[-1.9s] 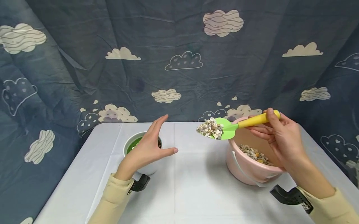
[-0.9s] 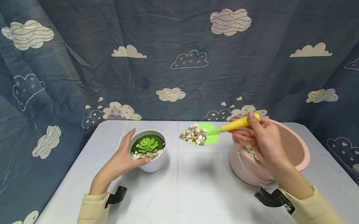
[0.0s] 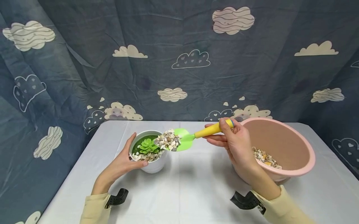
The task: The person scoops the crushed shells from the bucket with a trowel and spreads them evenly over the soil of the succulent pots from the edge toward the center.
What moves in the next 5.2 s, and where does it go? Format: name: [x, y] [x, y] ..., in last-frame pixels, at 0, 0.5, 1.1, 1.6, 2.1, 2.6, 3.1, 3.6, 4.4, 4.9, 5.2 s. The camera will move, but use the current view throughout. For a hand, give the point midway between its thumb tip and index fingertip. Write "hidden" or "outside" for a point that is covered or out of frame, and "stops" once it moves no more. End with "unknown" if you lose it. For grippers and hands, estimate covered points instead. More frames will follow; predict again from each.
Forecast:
green trowel with yellow handle: [194, 136] [178, 137] [169, 138] [167, 137] [164, 134] [161, 134] stops
right hand: [223, 122] [204, 124] [193, 123] [188, 123] [182, 121] [178, 122] [176, 121] [175, 121] [179, 118] [176, 118] [175, 117]

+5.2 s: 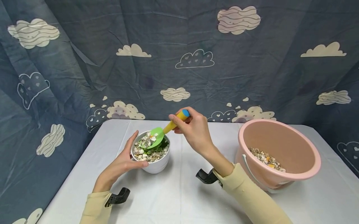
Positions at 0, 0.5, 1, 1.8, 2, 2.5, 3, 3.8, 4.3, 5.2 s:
right hand: [178, 117] [177, 116] [175, 115] [174, 115] [174, 114] [172, 111] [171, 108] [171, 105] [174, 105] [188, 111]

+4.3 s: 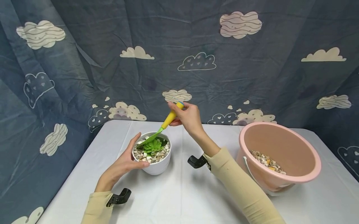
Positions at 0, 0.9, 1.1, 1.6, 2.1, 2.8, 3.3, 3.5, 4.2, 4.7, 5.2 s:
green trowel with yellow handle: [162, 129] [169, 130] [171, 129] [180, 127] [196, 130] [230, 130] [253, 126] [265, 126] [294, 128] [296, 135] [281, 135]
left hand: [151, 146] [151, 147] [151, 147] [151, 146] [150, 146] [147, 139] [172, 133] [185, 132] [223, 138] [241, 142] [256, 142]
right hand: [176, 107] [190, 112] [195, 114] [207, 118] [227, 122] [265, 125] [294, 123] [307, 123] [341, 125] [337, 127] [303, 126]

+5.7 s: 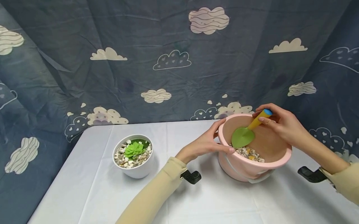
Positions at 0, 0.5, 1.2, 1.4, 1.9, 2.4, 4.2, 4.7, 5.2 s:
green trowel with yellow handle: [249, 128] [260, 139] [256, 148] [251, 148] [244, 141] [256, 136] [254, 133] [242, 131] [230, 128]
left hand: [234, 132] [233, 133] [233, 133] [233, 133] [233, 133] [232, 132] [225, 136] [208, 134] [186, 133]
right hand: [261, 117] [267, 123] [261, 128] [256, 127] [255, 120] [277, 116] [289, 120] [276, 118] [262, 116]

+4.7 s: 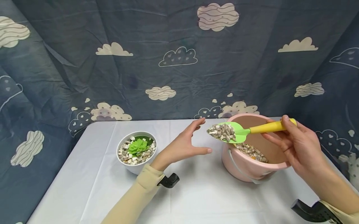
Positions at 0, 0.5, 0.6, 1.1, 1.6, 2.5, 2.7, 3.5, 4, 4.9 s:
green trowel with yellow handle: [249, 131] [236, 127] [233, 127] [223, 125] [214, 126] [195, 131] [190, 132] [173, 138] [166, 139] [157, 139]
left hand: [214, 133] [191, 132] [187, 132] [161, 134] [142, 141] [137, 148] stops
right hand: [285, 119] [270, 117] [267, 116] [256, 112] [245, 113] [224, 118] [219, 119] [200, 122] [194, 124] [184, 130]

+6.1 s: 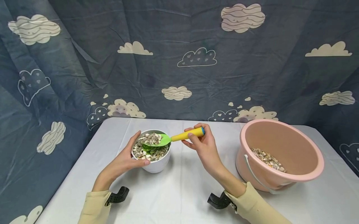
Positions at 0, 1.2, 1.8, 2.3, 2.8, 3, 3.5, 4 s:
green trowel with yellow handle: [171, 139] [171, 140] [171, 141] [171, 141] [171, 141] [174, 137] [178, 131] [180, 132]

